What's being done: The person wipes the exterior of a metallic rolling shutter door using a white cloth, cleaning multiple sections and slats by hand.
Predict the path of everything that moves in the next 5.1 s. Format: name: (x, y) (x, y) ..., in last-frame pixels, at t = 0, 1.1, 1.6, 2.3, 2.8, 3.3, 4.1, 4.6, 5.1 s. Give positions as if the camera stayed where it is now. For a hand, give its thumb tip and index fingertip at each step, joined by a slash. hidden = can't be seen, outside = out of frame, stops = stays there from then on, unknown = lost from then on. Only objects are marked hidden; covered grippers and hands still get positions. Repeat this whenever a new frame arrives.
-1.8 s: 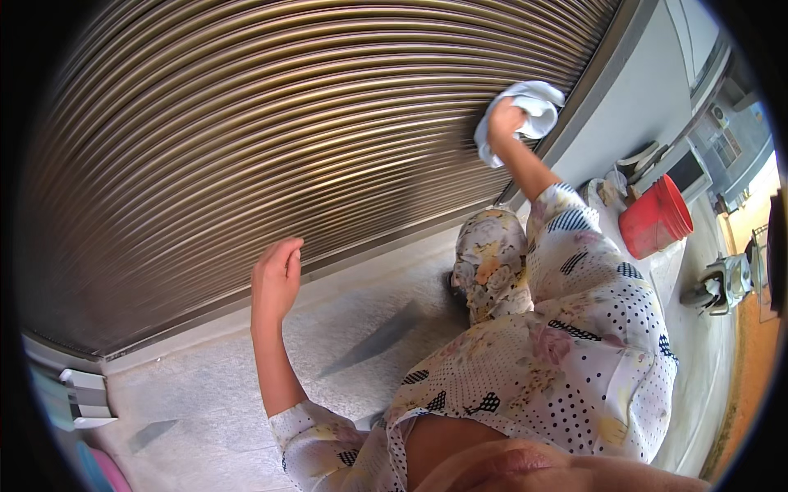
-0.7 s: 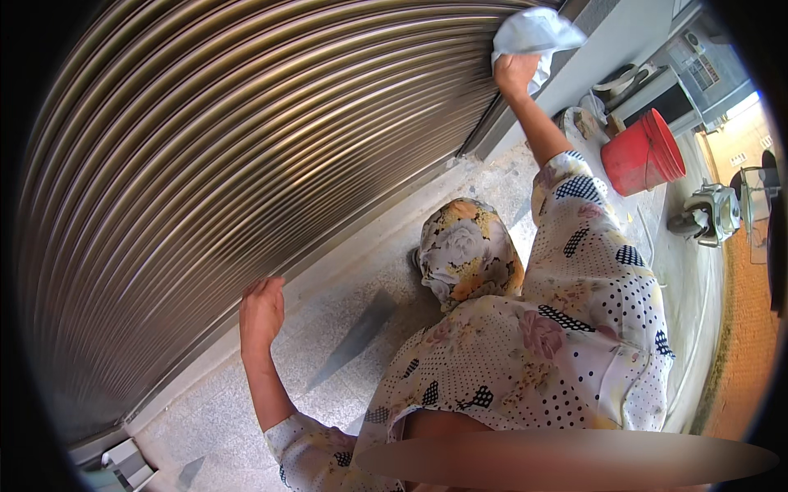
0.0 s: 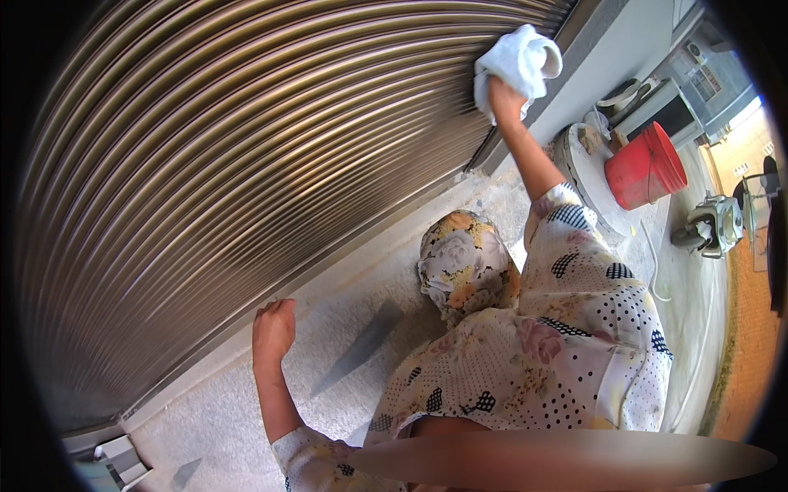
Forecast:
white cloth: (518, 66) (512, 92) (484, 132) (474, 157) (420, 191) (301, 267) (341, 210) (218, 275) (157, 300)
left hand: (286, 310)/(289, 304) (296, 313)/(298, 309) (306, 311)/(309, 305) (297, 333)/(301, 326) (301, 323)/(305, 321) (303, 294)/(286, 289) (342, 245)/(326, 212) (216, 306)/(191, 282) (158, 337)/(130, 345)
right hand: (490, 66)/(501, 49) (504, 76)/(520, 64) (471, 110)/(484, 101) (488, 122)/(494, 110) (416, 176)/(408, 172) (284, 251)/(275, 261) (356, 288)/(348, 285) (653, 251)/(678, 262) unknown

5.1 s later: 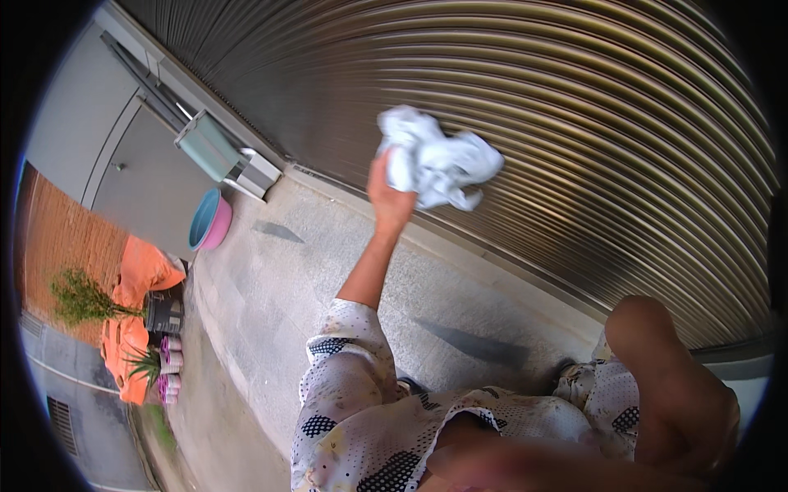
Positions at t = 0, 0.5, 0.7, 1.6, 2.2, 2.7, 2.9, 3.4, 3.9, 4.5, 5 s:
white cloth: (437, 160) (537, 121) (607, 174) (608, 137) (358, 84) (673, 118) (483, 4) (547, 68) (361, 72) (387, 144) (472, 225)
left hand: (411, 173)/(389, 152) (527, 139)/(517, 103) (590, 173)/(622, 173) (583, 145)/(616, 121) (335, 73)/(316, 44) (680, 81)/(707, 105) outside (532, 56)/(506, 10) (357, 60)/(324, 54) (385, 134)/(361, 132) (520, 256)/(511, 228)

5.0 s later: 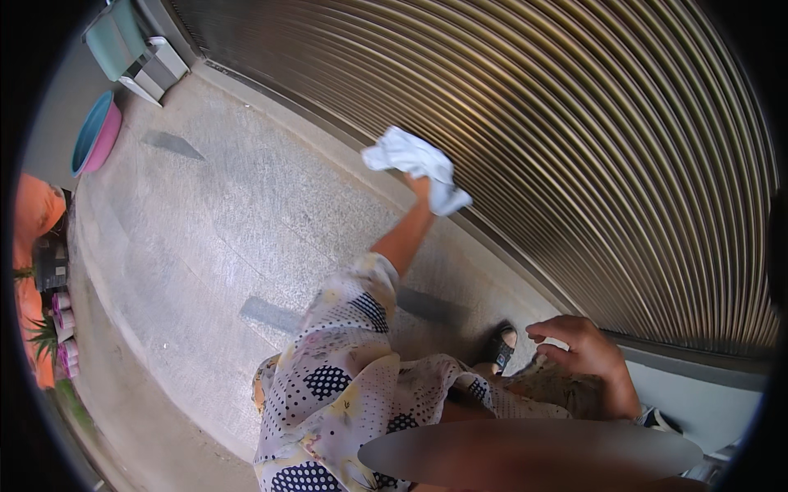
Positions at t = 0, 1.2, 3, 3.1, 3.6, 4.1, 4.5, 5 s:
white cloth: (417, 162) (547, 262) (393, 202) (415, 244) (579, 324) (540, 285) (488, 242) (346, 38)
left hand: (466, 211)/(465, 178) (523, 252)/(536, 237) (422, 178)/(431, 187) (410, 217)/(419, 215) (400, 164)/(424, 161) (381, 140)/(411, 134) (417, 114)/(453, 109) (451, 26)/(486, 5)
right hand: (538, 350)/(531, 330) (488, 357)/(465, 341) (438, 237)/(438, 221) (463, 263)/(464, 249) (580, 322)/(581, 336) (543, 281)/(551, 286) (494, 221)/(478, 214) (393, 34)/(379, 44)

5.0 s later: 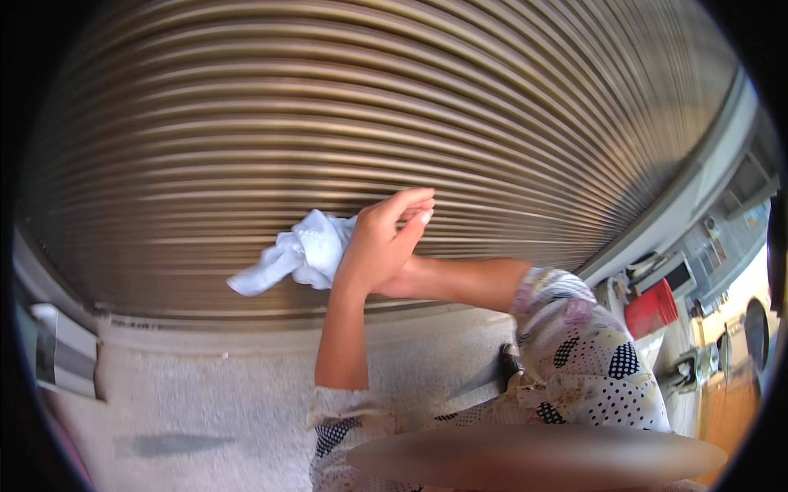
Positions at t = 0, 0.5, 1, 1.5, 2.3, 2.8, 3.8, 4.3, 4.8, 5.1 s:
white cloth: (308, 251) outside (329, 79) (670, 92) (233, 158) (335, 174) (522, 117) (160, 195) (381, 213) (225, 206)
left hand: (425, 219)/(430, 194) (341, 199)/(349, 182) (321, 178)/(326, 167) (319, 187)/(322, 178) (268, 174)/(280, 159) (330, 172)/(301, 147) (523, 131)/(542, 123) (173, 176)/(139, 180) (374, 215)/(390, 215) (208, 205)/(199, 199)
right hand: (349, 232)/(337, 243) (531, 6)/outside (356, 60)/(331, 37) (641, 68)/(652, 76) (248, 128)/(223, 114) (324, 194)/(326, 135) (544, 172)/(540, 158) (554, 167)/(552, 148) (483, 166)/(480, 155) (473, 185)/(466, 177)

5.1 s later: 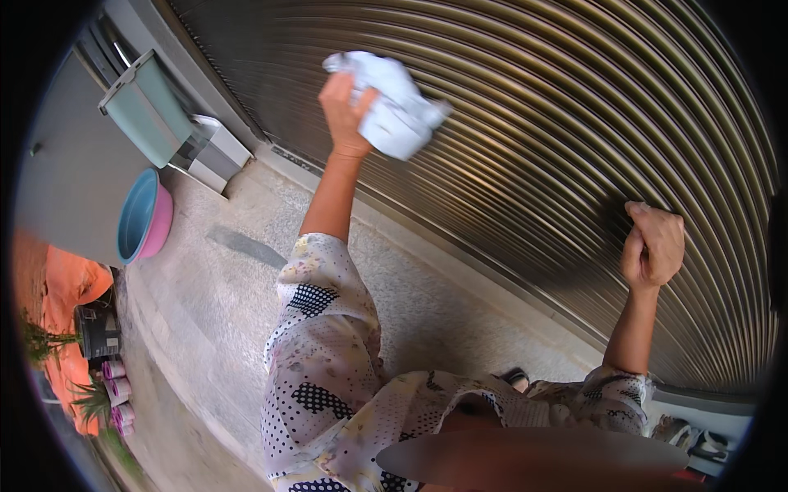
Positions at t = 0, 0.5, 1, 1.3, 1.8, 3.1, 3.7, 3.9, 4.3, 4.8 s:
white cloth: (392, 105) (418, 65) (367, 98) (437, 144) (376, 140) (357, 157) (350, 154) (358, 164) (440, 224) (439, 250)
left hand: (376, 98)/(366, 90) (437, 81)/(394, 54) (364, 120)/(355, 90) (428, 160)/(421, 135) (363, 148)/(368, 130) (353, 154)/(337, 139) (348, 145)/(327, 135) (364, 152)/(354, 145) (435, 211)/(423, 196) (437, 231)/(436, 225)
right hand: (640, 222)/(634, 208) (623, 213)/(616, 200) (641, 195)/(633, 176) (621, 186)/(609, 172) (625, 202)/(612, 187) (604, 193)/(595, 178) (606, 194)/(600, 181) (594, 184)/(588, 170) (572, 165)/(570, 154) (568, 176)/(565, 165)

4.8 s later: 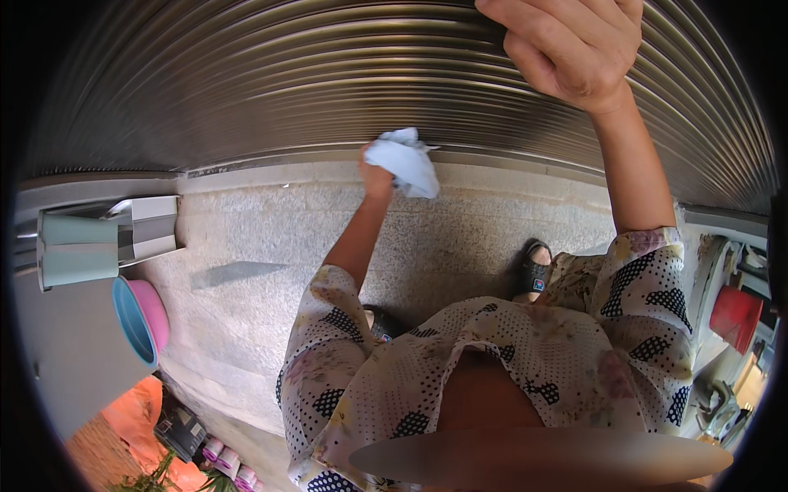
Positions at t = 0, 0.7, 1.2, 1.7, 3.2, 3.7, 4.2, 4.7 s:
white cloth: (403, 161) (477, 126) (504, 121) (420, 147) (362, 155) (490, 158) (470, 159) (444, 155)
left hand: (388, 143)/(384, 137) (461, 130)/(460, 107) (497, 83)/(492, 64) (414, 150)/(429, 139) (351, 140)/(346, 135) (478, 142)/(481, 142) (451, 147)/(466, 143) (445, 160)/(436, 145)
right hand: (512, 16)/(500, 1) (499, 4)/outside (463, 25)/(485, 27) (451, 33)/(465, 29) (492, 9)/(490, 2) (481, 42)/(483, 35) (480, 173)/(478, 176) (444, 139)/(429, 147)

